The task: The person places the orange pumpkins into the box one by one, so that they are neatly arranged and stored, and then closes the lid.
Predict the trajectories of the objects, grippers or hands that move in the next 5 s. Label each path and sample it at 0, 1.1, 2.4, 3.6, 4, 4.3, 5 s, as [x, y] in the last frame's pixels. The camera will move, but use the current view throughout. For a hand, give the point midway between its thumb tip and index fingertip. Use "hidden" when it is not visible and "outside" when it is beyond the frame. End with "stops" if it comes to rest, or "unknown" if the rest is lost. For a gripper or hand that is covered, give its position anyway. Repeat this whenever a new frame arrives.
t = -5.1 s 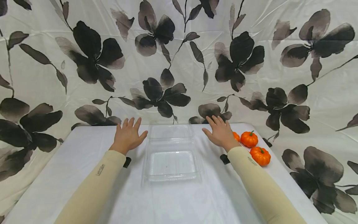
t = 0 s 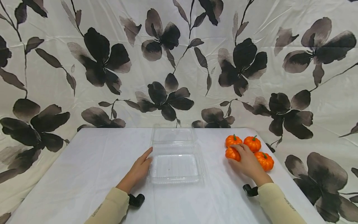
small orange pumpkin: [234, 154] [220, 153] [197, 155] [179, 158] [175, 161] [170, 166] [165, 168]
right hand: [224, 152] [209, 152] [186, 154] [169, 157] [165, 160] [160, 165] [155, 167]

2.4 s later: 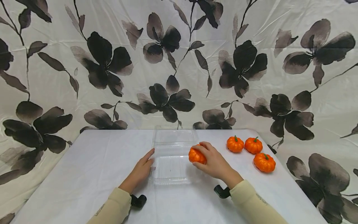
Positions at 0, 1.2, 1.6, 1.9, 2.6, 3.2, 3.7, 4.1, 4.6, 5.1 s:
small orange pumpkin: [197, 156] [179, 160] [175, 163] [171, 167] [167, 169] stops
right hand: [187, 155] [170, 158] [166, 161] [161, 166] [156, 168] [155, 169] [155, 169] [156, 170] [159, 167] [169, 160]

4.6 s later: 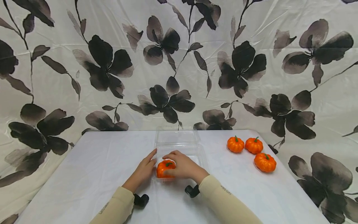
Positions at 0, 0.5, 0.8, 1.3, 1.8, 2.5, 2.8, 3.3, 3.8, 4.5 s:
right hand: [159, 165] [168, 159] [175, 155] [186, 151] [197, 150] [211, 149] [217, 148] [226, 147] [233, 146] [241, 147]

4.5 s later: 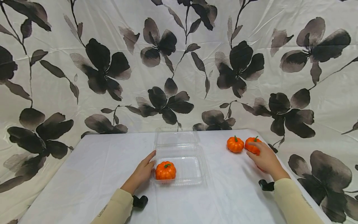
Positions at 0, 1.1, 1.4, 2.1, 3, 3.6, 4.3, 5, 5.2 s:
small orange pumpkin: hidden [263, 161] [263, 161] [262, 161] [253, 156] [244, 155] [230, 152] [217, 153] [213, 153]
right hand: [240, 148] [251, 153] [252, 154] [253, 156] [243, 153] [233, 151] [220, 149] [205, 150] [202, 150]

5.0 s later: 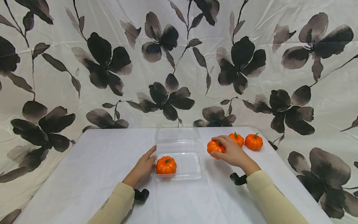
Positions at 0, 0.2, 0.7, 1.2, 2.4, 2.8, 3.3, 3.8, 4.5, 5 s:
small orange pumpkin: [216, 147] [213, 148] [205, 148] [198, 151] [189, 161] [188, 162] stops
right hand: [205, 145] [202, 145] [194, 146] [188, 149] [179, 159] [178, 161] stops

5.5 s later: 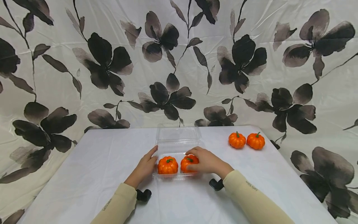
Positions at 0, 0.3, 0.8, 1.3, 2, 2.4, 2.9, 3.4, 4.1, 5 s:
right hand: [181, 160] [184, 156] [192, 151] [201, 147] [211, 143] [216, 142] [222, 141] [227, 139] [229, 137] [230, 136]

